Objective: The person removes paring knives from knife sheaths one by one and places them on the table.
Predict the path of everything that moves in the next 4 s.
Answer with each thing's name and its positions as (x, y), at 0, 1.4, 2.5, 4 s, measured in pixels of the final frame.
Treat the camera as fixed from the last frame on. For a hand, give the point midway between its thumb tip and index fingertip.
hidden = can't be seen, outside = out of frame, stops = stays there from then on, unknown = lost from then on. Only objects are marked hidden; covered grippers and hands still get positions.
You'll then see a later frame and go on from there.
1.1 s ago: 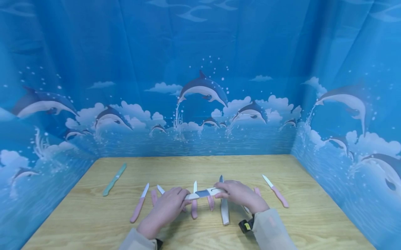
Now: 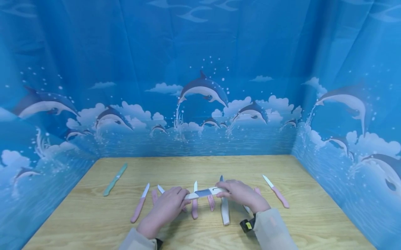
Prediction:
white knife sheath: (219, 190) (220, 189) (222, 188) (226, 187)
right hand: (215, 192) (217, 191) (219, 189) (224, 187)

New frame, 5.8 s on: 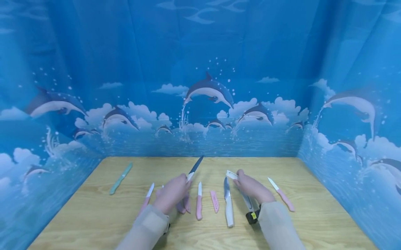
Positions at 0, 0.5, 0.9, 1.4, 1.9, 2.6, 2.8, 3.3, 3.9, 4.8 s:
white-handled steel knife: (191, 174) (198, 166) (200, 166) (206, 164) (211, 165) (211, 165) (210, 166) (207, 178) stops
white knife sheath: (233, 176) (223, 166) (217, 166) (216, 167) (215, 169) stops
left hand: (188, 183) (197, 177) (200, 178) (208, 178) (211, 179) (208, 176) (207, 176) (205, 171) (177, 155) (124, 162)
right hand: (234, 179) (224, 172) (218, 170) (217, 172) (218, 175) (219, 178) stops

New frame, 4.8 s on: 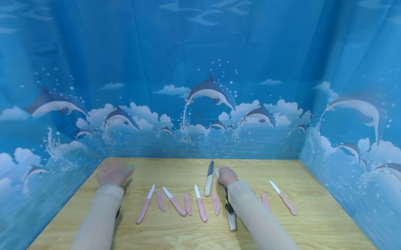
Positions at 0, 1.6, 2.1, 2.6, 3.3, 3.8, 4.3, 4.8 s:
green-handled paring knife: hidden hidden hidden (132, 172) (157, 169) (177, 172) (188, 178) (193, 182)
green knife sheath: (130, 169) hidden hidden (140, 165) (171, 163) (190, 168) (199, 175) (202, 182)
right hand: (220, 180) (220, 180) (219, 179) (216, 167) (206, 168) unknown

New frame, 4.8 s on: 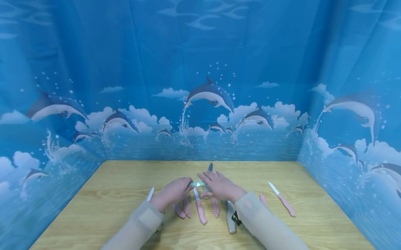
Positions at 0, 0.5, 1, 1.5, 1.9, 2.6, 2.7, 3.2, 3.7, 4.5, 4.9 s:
green knife sheath: (201, 184) (202, 185) (202, 185) (203, 185) (204, 185) (205, 185) (205, 185) (207, 182) stops
right hand: (198, 185) (200, 186) (202, 189) (203, 188) (204, 189) (205, 189) (205, 189) (206, 187) stops

